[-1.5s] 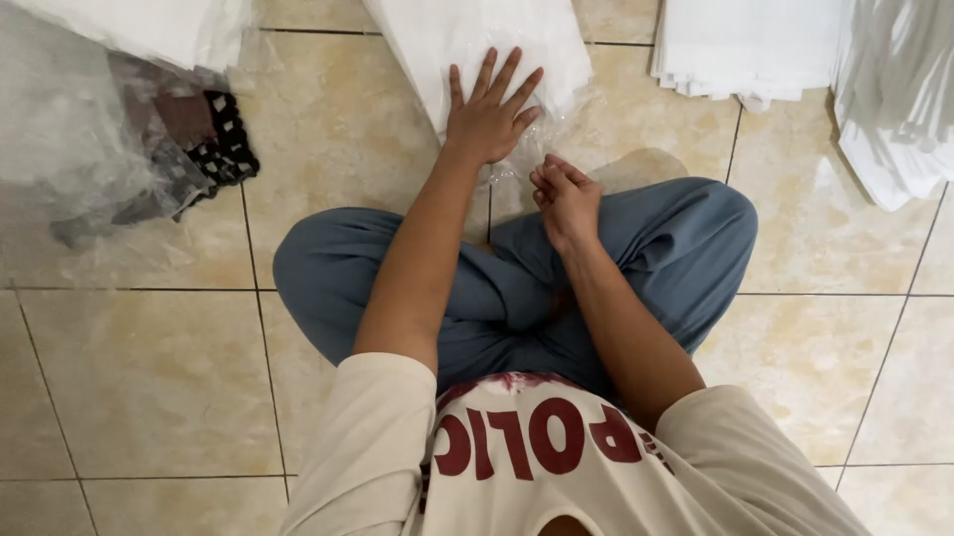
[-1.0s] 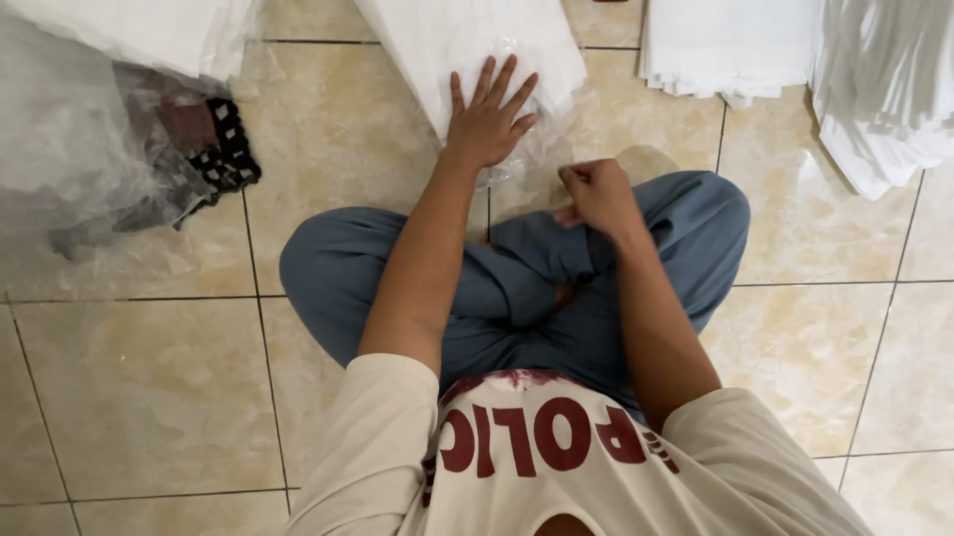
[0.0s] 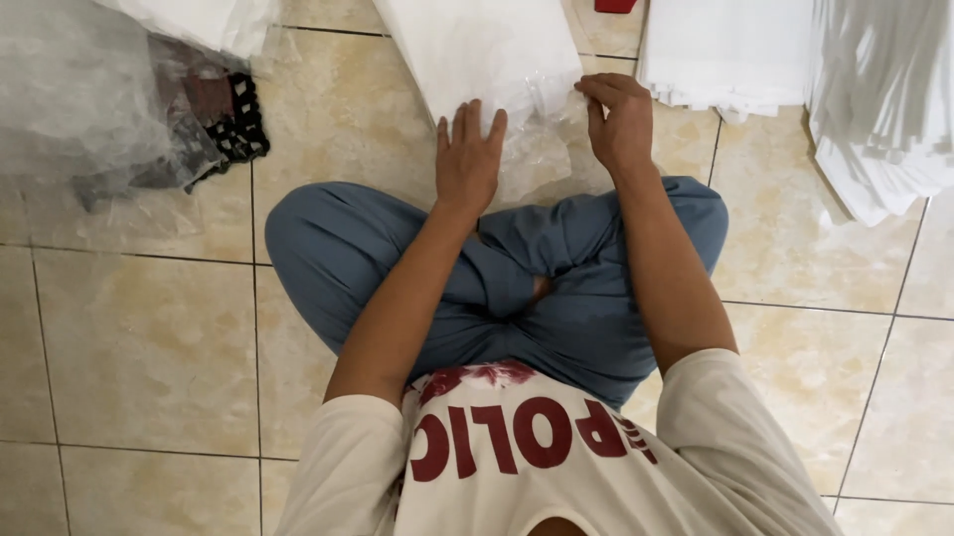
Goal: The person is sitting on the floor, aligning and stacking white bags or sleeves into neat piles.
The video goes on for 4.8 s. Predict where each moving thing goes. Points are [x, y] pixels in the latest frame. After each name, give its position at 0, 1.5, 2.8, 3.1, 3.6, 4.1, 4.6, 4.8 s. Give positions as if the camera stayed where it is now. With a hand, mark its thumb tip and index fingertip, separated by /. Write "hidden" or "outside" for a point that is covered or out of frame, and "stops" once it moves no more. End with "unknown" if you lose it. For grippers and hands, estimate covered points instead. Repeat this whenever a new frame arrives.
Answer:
plastic-wrapped stack of white bags: [480, 30] [466, 9] outside outside stops
left hand: [471, 160]/[500, 113] [459, 116]/[421, 94] [435, 119]/[435, 55] [441, 154]/[432, 74] [454, 62]/[422, 44] [461, 71]/[430, 41] [466, 89]/[434, 41] [499, 83]/[503, 67]
right hand: [591, 94]/[576, 82] [516, 107]/[521, 73] [518, 107]/[515, 81] [513, 93]/[500, 77] [531, 62]/[568, 24] [547, 63]/[552, 25] [545, 55]/[565, 9] [528, 55]/[561, 20]

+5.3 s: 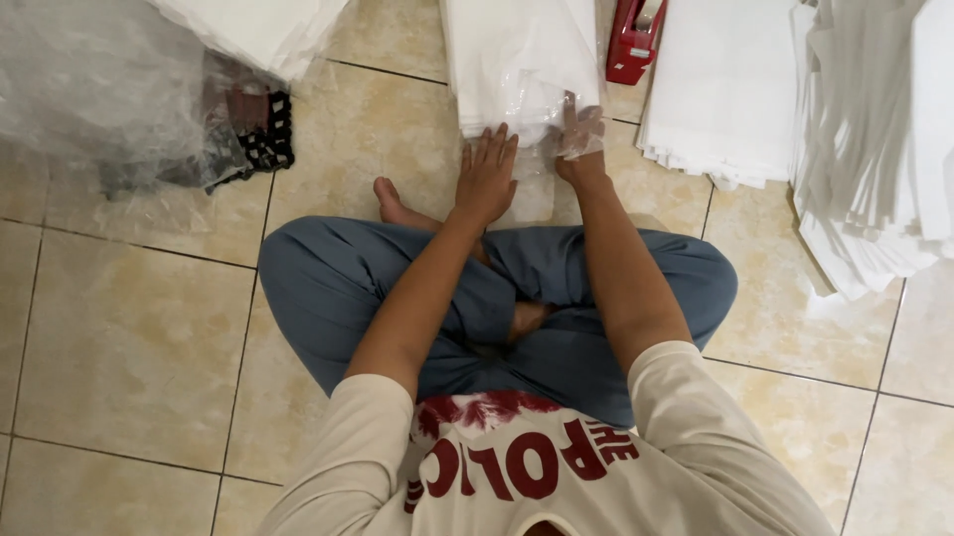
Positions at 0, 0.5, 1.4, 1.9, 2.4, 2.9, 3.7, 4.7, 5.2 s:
plastic-wrapped stack of white bags: [520, 42] [524, 39] [524, 54] [526, 66] [527, 75] [526, 74] [526, 66] [531, 63] [534, 60]
left hand: [513, 179]/[515, 136] [491, 179]/[513, 133] [496, 166]/[502, 124] [497, 165]/[503, 127] [511, 176]/[502, 127] [483, 169]/[499, 127] [473, 161]/[493, 126] [498, 173]/[497, 132] [493, 173]/[495, 166]
right hand: [551, 129]/[569, 90] [562, 195]/[559, 172] [545, 178]/[563, 172] [572, 166]/[564, 164] [577, 184]/[566, 185] [580, 148]/[579, 133] [565, 168]/[563, 161] [591, 119]/[582, 106] [584, 109]/[578, 105]

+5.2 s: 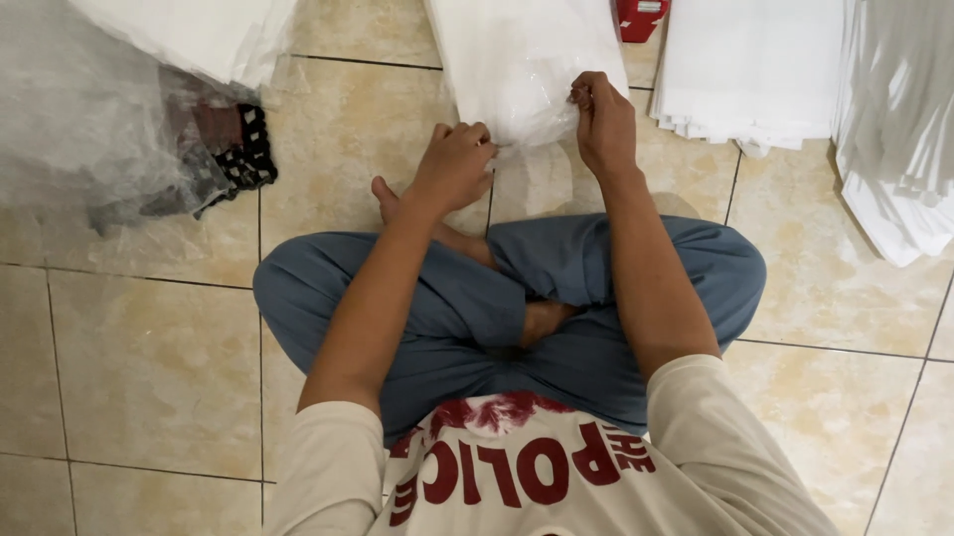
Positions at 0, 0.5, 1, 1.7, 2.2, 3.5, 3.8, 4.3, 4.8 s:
plastic-wrapped stack of white bags: [522, 39] [516, 28] [510, 24] [491, 39] stops
left hand: [488, 171]/[490, 162] [486, 164]/[487, 152] [485, 154]/[492, 149] [496, 177]/[491, 168] [463, 182]/[471, 161] [453, 190]/[439, 170] [447, 181]/[437, 175] [440, 173]/[418, 171] [522, 165]/[506, 142]
right hand: [584, 93]/[577, 88] [581, 94]/[572, 96] [583, 86]/[572, 88] [562, 106]/[557, 104] [562, 104]/[559, 102] [571, 96]/[564, 99] [571, 95]/[564, 98] [574, 94]/[567, 94] [563, 95]/[555, 96]

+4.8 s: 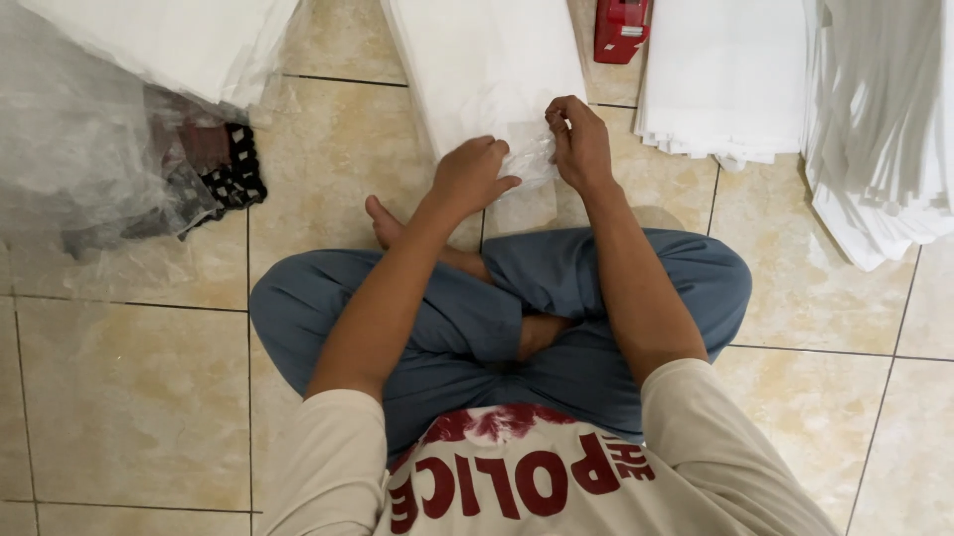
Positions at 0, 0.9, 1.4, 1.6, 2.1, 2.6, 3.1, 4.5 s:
red tape dispenser: [622, 25] [622, 25] [622, 25] [622, 25] [616, 18] [620, 6] outside [616, 35]
strip of clear tape: hidden hidden outside [638, 3] [642, 3] [646, 14] [633, 45] [518, 172]
left hand: [518, 182]/[502, 159] [503, 169]/[503, 167] [507, 170]/[506, 167] [513, 170]/[508, 166] [513, 172]/[507, 167] [513, 174]/[505, 167] [508, 177]/[506, 167] [513, 180]/[515, 179]
right hand: [558, 115]/[550, 116] [651, 20]/[656, 17] [643, 7]/[636, 21] [643, 8]/[645, 25] [648, 11]/[657, 26] [647, 35]/[660, 45] [629, 55]/[627, 65] [522, 180]/[524, 167]

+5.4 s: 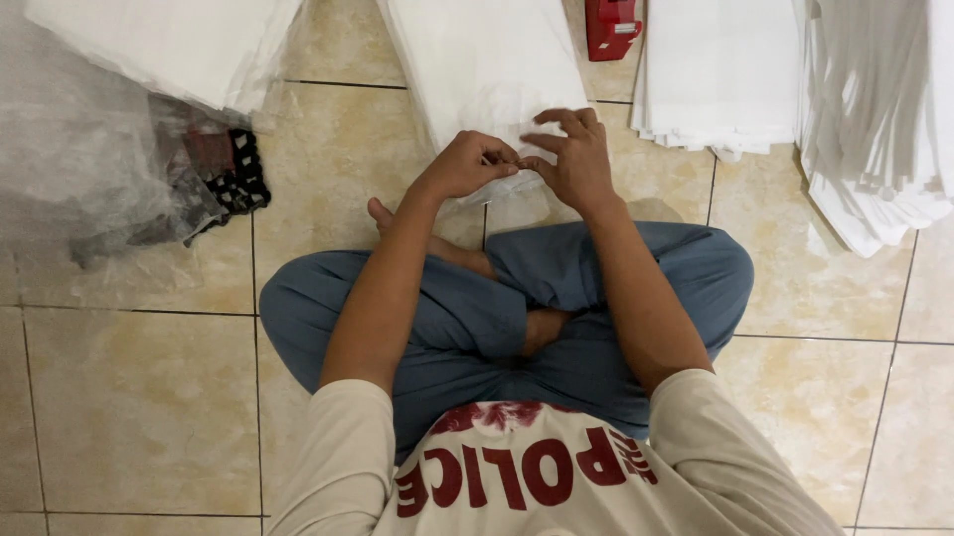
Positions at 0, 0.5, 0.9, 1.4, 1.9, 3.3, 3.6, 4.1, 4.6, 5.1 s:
strip of clear tape: [520, 161] [509, 157] [499, 149] [495, 133] [492, 120] hidden hidden hidden hidden hidden
strip of clear tape: hidden hidden hidden hidden hidden [629, 6] [633, 9] [641, 16] [646, 19] [639, 16]
left hand: [518, 171]/[518, 169] [504, 161]/[504, 161] [495, 151]/[492, 158] [492, 144]/[481, 147] [490, 118]/[473, 143] [551, 157]/[528, 110] [562, 165]/[535, 104] stops
right hand: [521, 160]/[524, 138] [516, 155]/[520, 152] [508, 148]/[517, 151] [500, 121]/[523, 147] [495, 110]/[520, 139] [634, 8]/[630, 25] [639, 9]/[635, 18] [641, 9]/[644, 19] [645, 28]/[668, 49] [643, 12]/[651, 42]

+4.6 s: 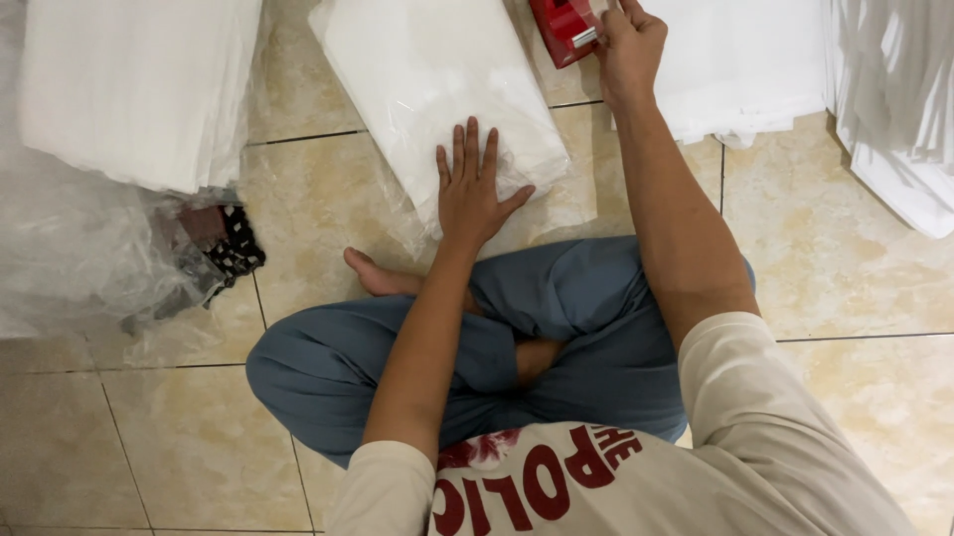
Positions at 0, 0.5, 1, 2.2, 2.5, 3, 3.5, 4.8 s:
plastic-wrapped stack of white bags: [440, 89] [438, 91] [435, 94] [431, 90] [430, 93] [430, 96] [430, 129] [430, 129]
red tape dispenser: [566, 27] [562, 26] [561, 29] [555, 24] [558, 22] [555, 43] stops
strip of clear tape: [601, 13] [585, 17] [583, 42] [587, 64] [601, 47] [614, 63] [556, 206] [470, 252]
left hand: [533, 187]/[493, 128] [533, 188]/[492, 130] [532, 186]/[491, 129] [529, 187]/[490, 131] [529, 188]/[489, 131] [528, 187]/[489, 131] [498, 182]/[479, 148] [454, 274]/[456, 269]
right hand: [602, 23]/[632, 42] [591, 11]/[605, 43] [588, 36]/[595, 53] [594, 80]/[610, 109] [610, 63]/[625, 91] [616, 70]/[630, 90] [548, 214]/[563, 220] [495, 245]/[489, 237]

